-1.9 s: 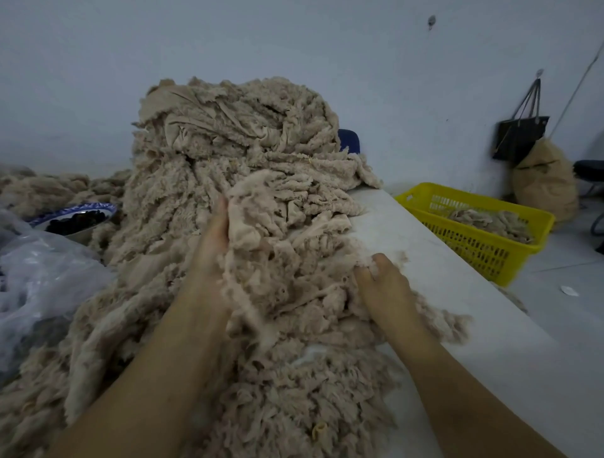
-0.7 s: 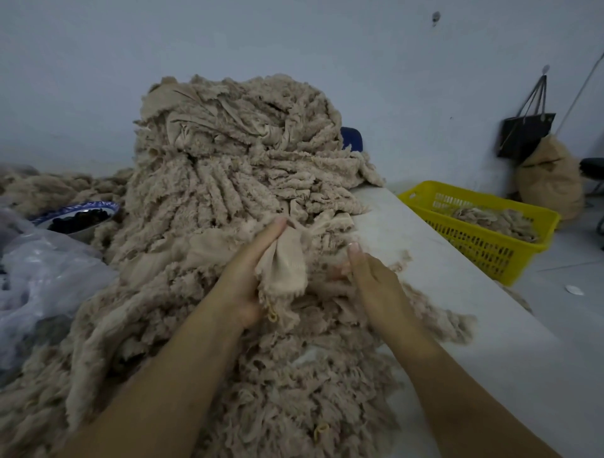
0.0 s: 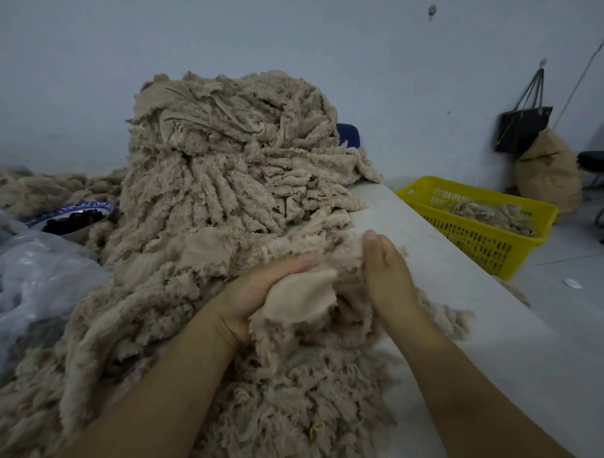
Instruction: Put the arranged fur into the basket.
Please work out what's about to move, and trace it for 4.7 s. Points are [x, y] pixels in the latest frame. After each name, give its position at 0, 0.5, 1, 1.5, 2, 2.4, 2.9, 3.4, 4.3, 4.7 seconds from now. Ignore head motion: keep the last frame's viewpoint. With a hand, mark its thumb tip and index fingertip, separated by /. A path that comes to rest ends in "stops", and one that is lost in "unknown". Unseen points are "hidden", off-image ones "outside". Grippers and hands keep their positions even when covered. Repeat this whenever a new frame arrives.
beige fur scrap: [297, 297] [304, 268] [446, 203] hidden hidden hidden hidden hidden hidden hidden
beige fur fabric piece: hidden hidden [335, 287] [312, 272] [304, 253] [301, 273] [348, 288] [305, 268] [307, 267] [309, 274]
left hand: [315, 260]/[332, 268] [305, 238]/[324, 240] [310, 242]/[331, 248] [295, 249]/[304, 260] [239, 216]/[254, 214] [238, 215]/[252, 213] [361, 293]/[350, 286] [286, 225]/[304, 239] [291, 251]/[298, 268] [299, 253]/[301, 278]
right hand: [367, 231]/[363, 258] [322, 249]/[319, 260] [462, 212]/[413, 206] [323, 274]/[315, 263] [369, 248]/[358, 245] [376, 256]/[351, 250] [365, 253]/[348, 250] [382, 252]/[374, 260] [326, 257]/[331, 260] [325, 254]/[333, 273]

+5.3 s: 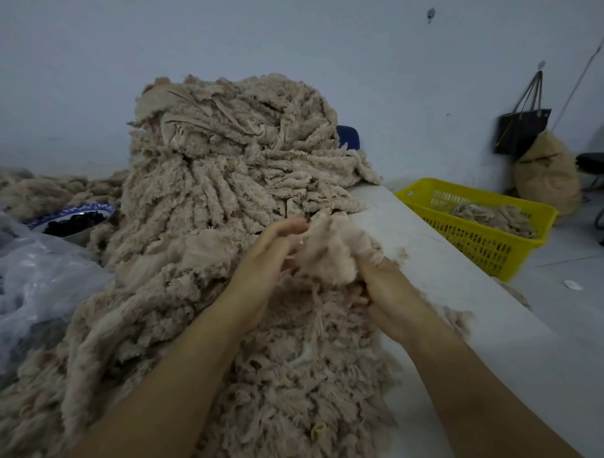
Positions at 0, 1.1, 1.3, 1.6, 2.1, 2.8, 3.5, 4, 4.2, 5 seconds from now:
beige fur fabric piece: [332, 255] [311, 282] [325, 294] [298, 276] [329, 282] [290, 272] [300, 264] [321, 288] [323, 297] [307, 279]
left hand: [297, 238]/[312, 224] [279, 217]/[291, 238] [327, 269]/[318, 284] [258, 219]/[273, 222] [319, 264]/[318, 277] [298, 246]/[301, 256] [260, 226]/[258, 234] [319, 231]/[322, 245] [337, 270]/[333, 272] [295, 232]/[307, 247]
right hand: [345, 246]/[345, 267] [354, 248]/[342, 271] [344, 243]/[325, 257] [322, 277]/[328, 286] [345, 248]/[329, 248] [303, 283]/[296, 272] [347, 242]/[337, 237] [343, 241]/[334, 270] [334, 247]/[332, 260] [334, 248]/[320, 251]

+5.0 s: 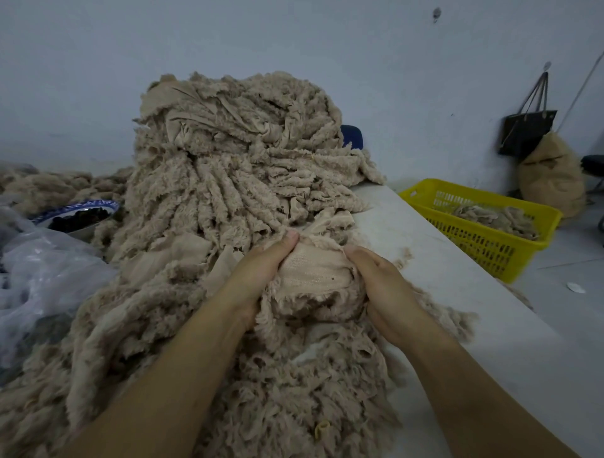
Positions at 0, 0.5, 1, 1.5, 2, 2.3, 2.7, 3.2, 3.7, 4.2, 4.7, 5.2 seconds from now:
beige fur fabric piece: [311, 279] [306, 281] [304, 280] [282, 271] [289, 258] [313, 269] [309, 268] [317, 274] [301, 279] [325, 284] [332, 278] [292, 246]
left hand: [301, 231]/[312, 246] [301, 226]/[322, 242] [294, 227]/[317, 242] [243, 211]/[277, 221] [275, 214]/[305, 224] [300, 222]/[308, 228] [268, 206]/[297, 226] [311, 232]/[324, 238] [221, 236]/[235, 237] [253, 229]/[269, 233] [322, 245]/[327, 257] [226, 202]/[237, 202]
right hand: [339, 248]/[325, 250] [343, 257]/[343, 271] [356, 258]/[355, 284] [352, 265]/[349, 272] [359, 240]/[329, 242] [330, 264]/[325, 258] [346, 249]/[340, 256] [318, 254]/[303, 257] [333, 254]/[311, 263] [361, 236]/[339, 243] [340, 243]/[324, 246] [325, 281]/[319, 292]

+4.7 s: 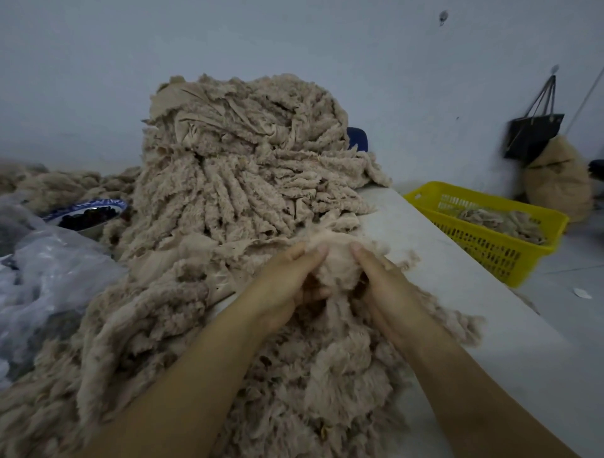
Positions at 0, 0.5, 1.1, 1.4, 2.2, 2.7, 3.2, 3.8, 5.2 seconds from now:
beige fur fabric piece: [338, 279] [298, 246] [331, 253] [335, 257] [352, 253] [363, 251] [343, 262] [309, 278] [301, 258]
left hand: [329, 246]/[333, 258] [234, 202]/[245, 202] [321, 242]/[326, 255] [310, 223]/[332, 241] [321, 235]/[332, 280] [345, 267]/[336, 284] [342, 265]/[338, 283] [287, 273]/[285, 279] [235, 234]/[237, 226]
right hand: [346, 244]/[329, 247] [330, 282]/[325, 292] [341, 240]/[327, 249] [330, 256]/[320, 243] [366, 239]/[367, 266] [379, 235]/[365, 248] [344, 259]/[331, 260] [323, 272]/[318, 276] [375, 254]/[370, 263]

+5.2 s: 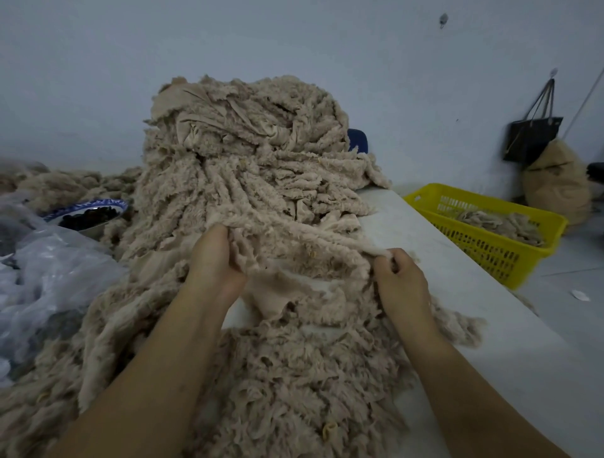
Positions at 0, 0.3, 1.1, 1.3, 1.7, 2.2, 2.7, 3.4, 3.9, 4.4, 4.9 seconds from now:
beige fur fabric piece: [302, 260] [311, 270] [261, 246] [274, 249] [326, 255] [326, 275] [299, 260] [303, 251] [286, 250] [277, 241] [330, 274]
left hand: [237, 235]/[239, 227] [306, 243]/[323, 248] [223, 221]/[234, 213] [246, 223]/[256, 229] [336, 262]/[330, 235] [323, 242]/[325, 250] [267, 208]/[290, 218] [300, 225]/[321, 227] [240, 210]/[280, 203] [220, 200]/[241, 178] [346, 266]/[342, 262]
right hand: [377, 256]/[372, 264] [347, 255]/[338, 250] [371, 254]/[367, 268] [363, 248]/[361, 274] [345, 250]/[335, 262] [348, 255]/[353, 280] [394, 247]/[371, 257] [315, 263]/[325, 265] [357, 247]/[358, 260] [337, 263]/[345, 282] [361, 236]/[334, 249]

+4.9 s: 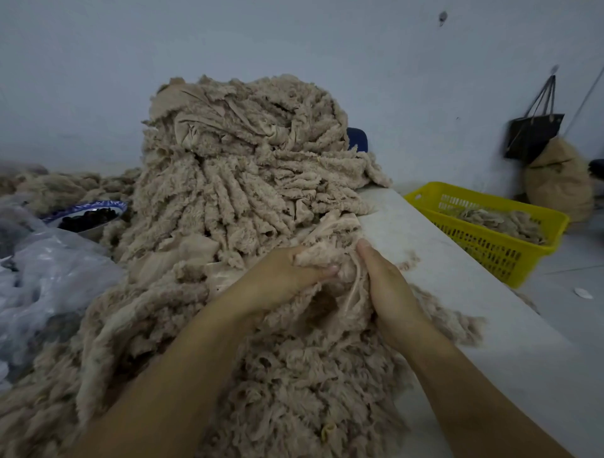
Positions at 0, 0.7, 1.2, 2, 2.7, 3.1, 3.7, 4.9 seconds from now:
beige fur fabric piece: [328, 274] [304, 283] [290, 262] [321, 282] [300, 255] [265, 233] [294, 239] [491, 234]
left hand: [345, 265]/[341, 262] [290, 233]/[284, 238] [280, 221]/[285, 228] [315, 239]/[325, 244] [290, 217]/[298, 231] [254, 198]/[273, 209] [292, 213]/[297, 236] [349, 304]/[355, 287]
right hand: [360, 236]/[333, 248] [369, 234]/[370, 274] [329, 258]/[329, 243] [355, 235]/[366, 278] [312, 262]/[310, 284] [381, 250]/[396, 270] [308, 270]/[324, 296] [366, 248]/[361, 249]

